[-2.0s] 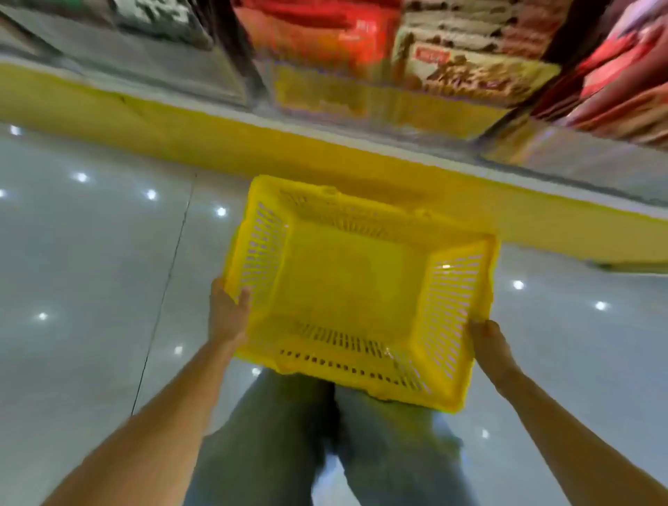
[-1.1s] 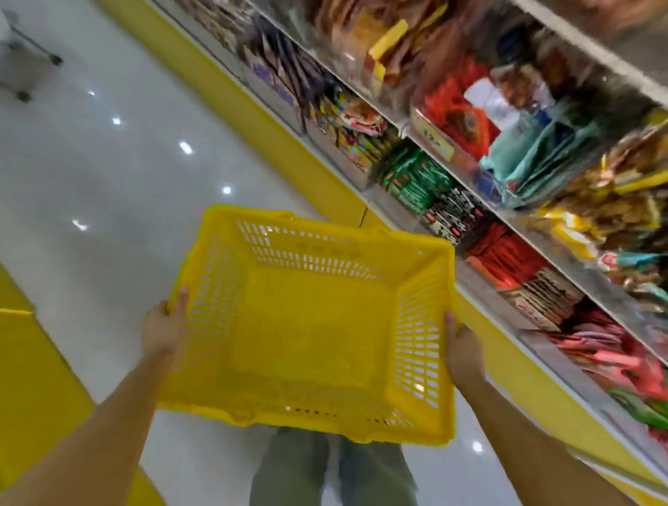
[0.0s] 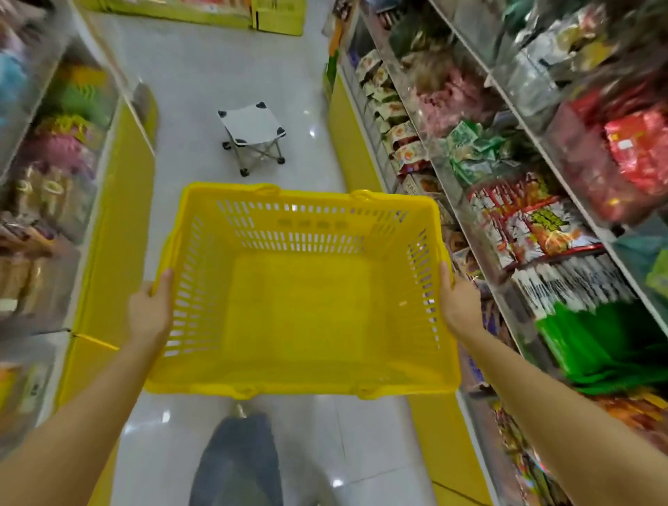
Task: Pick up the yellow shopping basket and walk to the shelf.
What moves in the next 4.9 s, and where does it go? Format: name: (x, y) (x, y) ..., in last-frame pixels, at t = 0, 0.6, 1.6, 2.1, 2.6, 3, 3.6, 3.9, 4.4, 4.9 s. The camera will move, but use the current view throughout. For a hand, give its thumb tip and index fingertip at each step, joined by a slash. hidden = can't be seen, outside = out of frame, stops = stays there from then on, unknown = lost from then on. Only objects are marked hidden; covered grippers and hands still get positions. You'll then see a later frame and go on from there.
yellow plastic shopping basket: (303, 294) (284, 112) outside outside outside outside (294, 15) (294, 46) (295, 86) (292, 95)
left hand: (165, 268)/(172, 295) (184, 97)/(188, 122) outside/(200, 10) outside outside outside (269, 2)/(265, 11) (271, 33)/(268, 40) (278, 72)/(275, 79) (283, 79)/(279, 82)
right hand: (440, 262)/(437, 290) (386, 107)/(386, 134) (330, 12)/(328, 23) outside/(329, 19) (335, 15)/(325, 28) (346, 31)/(337, 41) (330, 44)/(323, 55) (327, 76)/(323, 87) (326, 113)/(323, 123) (321, 121)/(320, 130)

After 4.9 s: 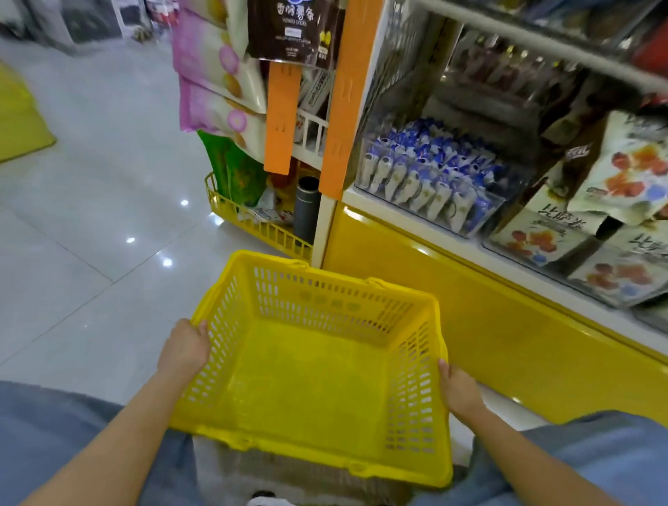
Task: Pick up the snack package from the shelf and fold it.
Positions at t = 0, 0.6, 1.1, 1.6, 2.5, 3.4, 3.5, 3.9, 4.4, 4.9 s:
yellow plastic shopping basket: (316, 370) (324, 325) stops
blue and white Oreo packet: hidden hidden (378, 155) (391, 118) (335, 255) (341, 248) (339, 250) (343, 255) (341, 220) (342, 234)
left hand: (201, 322)/(187, 332) (361, 147)/(366, 134) (379, 153)/(390, 138) (361, 148)/(367, 155) (339, 222)/(337, 236) (337, 225)/(341, 232) (339, 224)/(344, 231) (343, 228)/(347, 233) (325, 207)/(346, 220) (329, 225)/(339, 216)
right hand: (439, 357)/(441, 374) (419, 138)/(411, 133) (379, 143)/(379, 140) (418, 91)/(414, 92) (340, 228)/(345, 234) (341, 228)/(341, 223) (343, 227)/(342, 227) (345, 230)/(346, 233) (344, 229)/(343, 228) (356, 217)/(349, 222)

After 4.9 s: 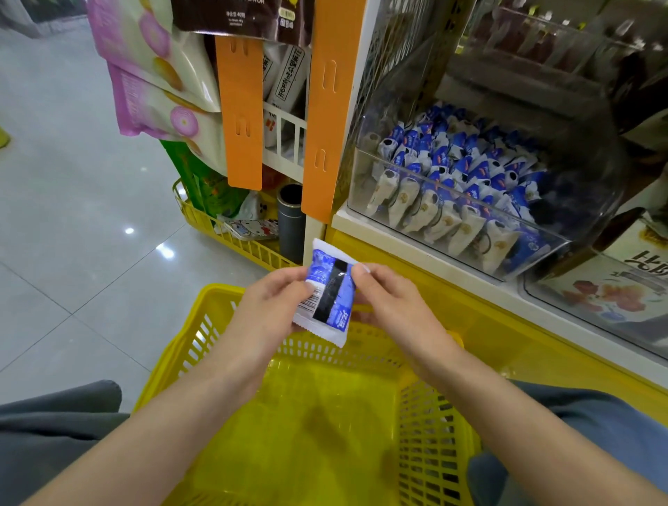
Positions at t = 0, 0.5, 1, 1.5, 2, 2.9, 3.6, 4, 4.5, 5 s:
blue and white Oreo packet: (328, 293) (328, 298) (330, 301) (329, 298) (335, 298) (323, 287) (343, 245) (317, 209) (303, 190) (302, 217)
blue and white Oreo packet: hidden hidden hidden hidden hidden hidden hidden (384, 182) (424, 104) (342, 245)
left hand: (308, 280)/(321, 269) (345, 310)/(324, 279) (327, 300)/(326, 275) (309, 278)/(312, 285) (319, 308)/(327, 280) (309, 266)/(322, 267) (347, 255)/(346, 233) (320, 214)/(315, 198) (304, 194)/(319, 194) (301, 214)/(336, 218)
right hand: (348, 268)/(337, 271) (337, 284)/(328, 284) (334, 290)/(325, 281) (319, 301)/(323, 287) (330, 300)/(331, 282) (315, 300)/(322, 268) (403, 207)/(384, 210) (387, 149)/(423, 160) (445, 82)/(443, 89) (356, 231)/(357, 237)

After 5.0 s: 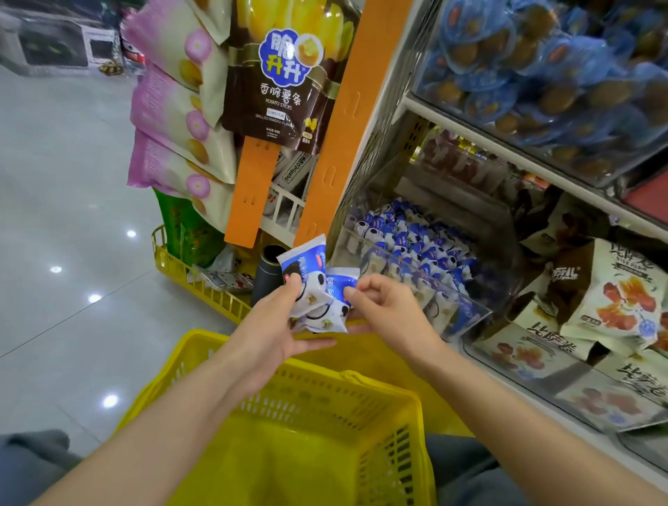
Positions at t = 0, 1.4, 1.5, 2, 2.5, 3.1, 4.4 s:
blue and white Oreo packet: (306, 275) (351, 249) stops
blue and white Oreo packet: (332, 300) (321, 291) (320, 292) (326, 328) (320, 378) (320, 336) (326, 331)
left hand: (305, 273)/(328, 279) (324, 283)/(314, 271) (321, 281)/(314, 272) (325, 312)/(325, 302) (314, 325)/(310, 348) (291, 311)/(306, 317) (311, 327)/(307, 321)
right hand: (344, 290)/(343, 295) (350, 230)/(356, 241) (358, 220)/(359, 232) (334, 308)/(332, 306) (313, 341)/(315, 339) (333, 353)/(332, 336) (337, 320)/(331, 320)

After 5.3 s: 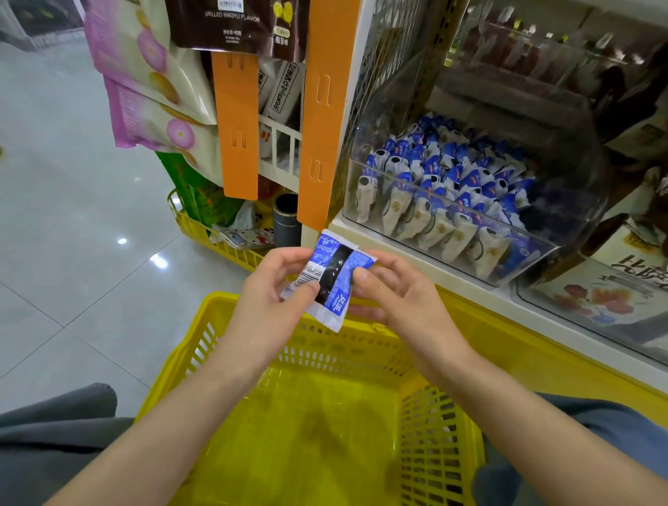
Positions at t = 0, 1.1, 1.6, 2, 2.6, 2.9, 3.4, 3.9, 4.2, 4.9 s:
blue and white Oreo packet: (331, 280) (340, 297) (335, 305) (326, 287) (348, 264) (396, 209) (405, 160) (396, 167) (399, 166) (383, 196)
left hand: (317, 277)/(322, 251) (325, 288)/(328, 253) (317, 278)/(322, 276) (310, 280)/(328, 277) (341, 276)/(352, 275) (371, 229)/(372, 220) (389, 186)/(399, 167) (383, 192)/(396, 164) stops
right hand: (354, 273)/(352, 253) (325, 303)/(343, 279) (319, 307)/(335, 289) (332, 289)/(329, 254) (357, 275)/(359, 262) (414, 195)/(410, 207) (401, 144)/(414, 144) (387, 171)/(374, 150) (385, 168)/(377, 164) (405, 192)/(394, 180)

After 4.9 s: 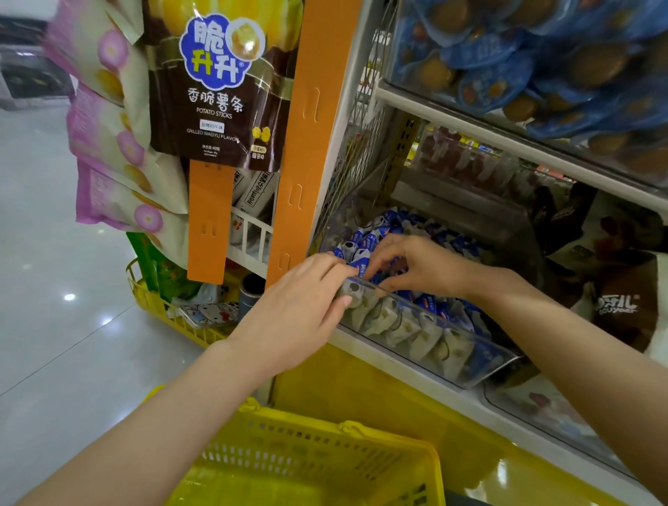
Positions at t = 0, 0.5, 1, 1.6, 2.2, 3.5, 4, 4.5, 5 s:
blue and white Oreo packet: (384, 303) (407, 219) (291, 327) (267, 335) (306, 439) (296, 423) (288, 455) (285, 388) (296, 403)
left hand: (352, 291)/(362, 264) (353, 278)/(365, 260) (299, 306)/(311, 308) (280, 314)/(286, 294) (320, 433)/(315, 408) (269, 386)/(283, 392) (284, 399)/(289, 424) (254, 358)/(297, 392) (284, 388)/(296, 367)
right hand: (372, 289)/(361, 278) (428, 191)/(418, 204) (380, 259)/(371, 255) (345, 261)/(365, 278) (320, 385)/(317, 404) (285, 461)/(293, 398) (285, 414)/(286, 409) (302, 411)/(302, 409) (318, 383)/(297, 386)

